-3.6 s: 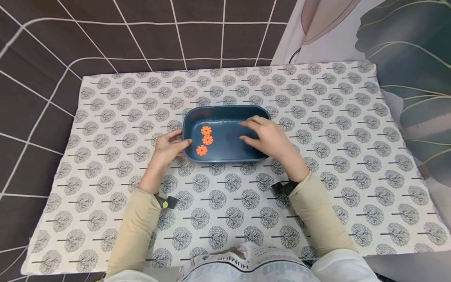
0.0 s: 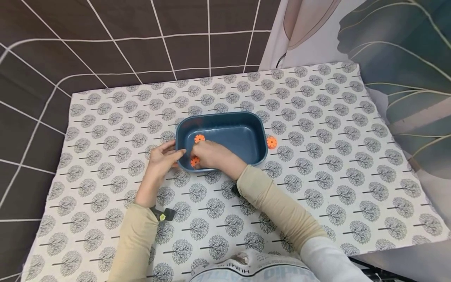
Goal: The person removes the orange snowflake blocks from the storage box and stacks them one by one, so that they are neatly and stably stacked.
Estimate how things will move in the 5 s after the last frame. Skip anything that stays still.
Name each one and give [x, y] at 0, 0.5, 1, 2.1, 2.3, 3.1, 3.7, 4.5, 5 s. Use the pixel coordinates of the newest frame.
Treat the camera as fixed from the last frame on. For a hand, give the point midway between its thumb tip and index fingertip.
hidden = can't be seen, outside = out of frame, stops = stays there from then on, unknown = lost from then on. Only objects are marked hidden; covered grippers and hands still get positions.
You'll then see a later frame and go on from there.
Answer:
orange snowflake block: [195, 162] [197, 161] [209, 148] [267, 132] [276, 135] [277, 138] [273, 139] stops
right hand: [196, 167] [200, 165] [208, 152] [268, 135] [278, 136] [278, 141] [274, 142] stops

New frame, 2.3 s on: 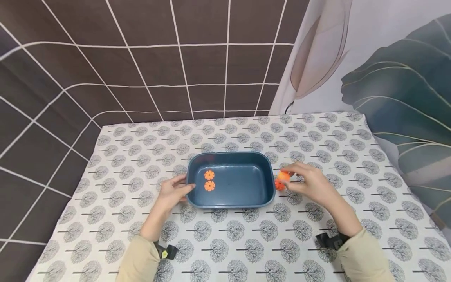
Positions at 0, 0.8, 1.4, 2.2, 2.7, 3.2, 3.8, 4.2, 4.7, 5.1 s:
right hand: [286, 178] [286, 183] [282, 184] [282, 185] [281, 184] [285, 178] [280, 168] [247, 167] [222, 175] [211, 181]

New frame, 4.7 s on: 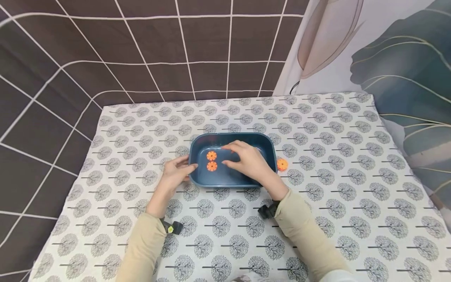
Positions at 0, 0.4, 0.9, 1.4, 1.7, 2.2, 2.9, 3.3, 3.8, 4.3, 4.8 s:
orange snowflake block: [212, 166] [212, 166] [212, 166] [209, 168] [208, 169] [208, 169] [207, 169] [206, 171] [209, 171] [215, 165] [242, 156]
right hand: [225, 156] [214, 161] [209, 167] [209, 170] [207, 171] [209, 171] [209, 173] [209, 174] [211, 175] [215, 166] [243, 157]

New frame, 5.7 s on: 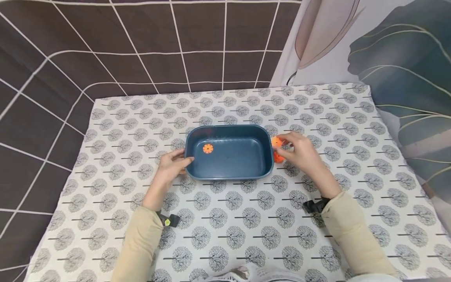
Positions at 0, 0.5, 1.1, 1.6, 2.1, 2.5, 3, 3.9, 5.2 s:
orange snowflake block: [278, 143] [279, 153] [280, 154] stops
right hand: [280, 144] [280, 153] [282, 155] [281, 155] [286, 151] [287, 151] [269, 145] [215, 146] [204, 149]

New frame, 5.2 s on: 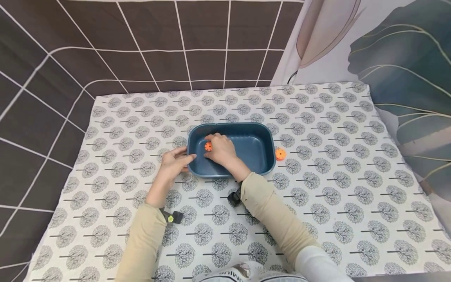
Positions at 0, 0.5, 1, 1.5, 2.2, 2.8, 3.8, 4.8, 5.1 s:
orange snowflake block: [209, 146] [209, 146] [209, 147] [209, 148] [209, 148] [209, 147] [215, 144] [248, 142] [266, 141]
right hand: [206, 147] [208, 148] [210, 148] [210, 148] [209, 148] [210, 148] [216, 145] [249, 142] [267, 141]

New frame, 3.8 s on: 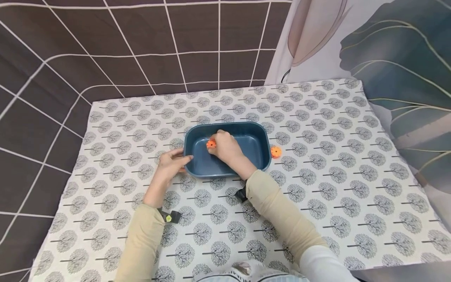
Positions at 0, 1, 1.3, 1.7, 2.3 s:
orange snowflake block: [211, 144] [243, 141] [261, 139] [279, 141] [277, 148]
right hand: [212, 145] [244, 141] [262, 139] [281, 142] [280, 148]

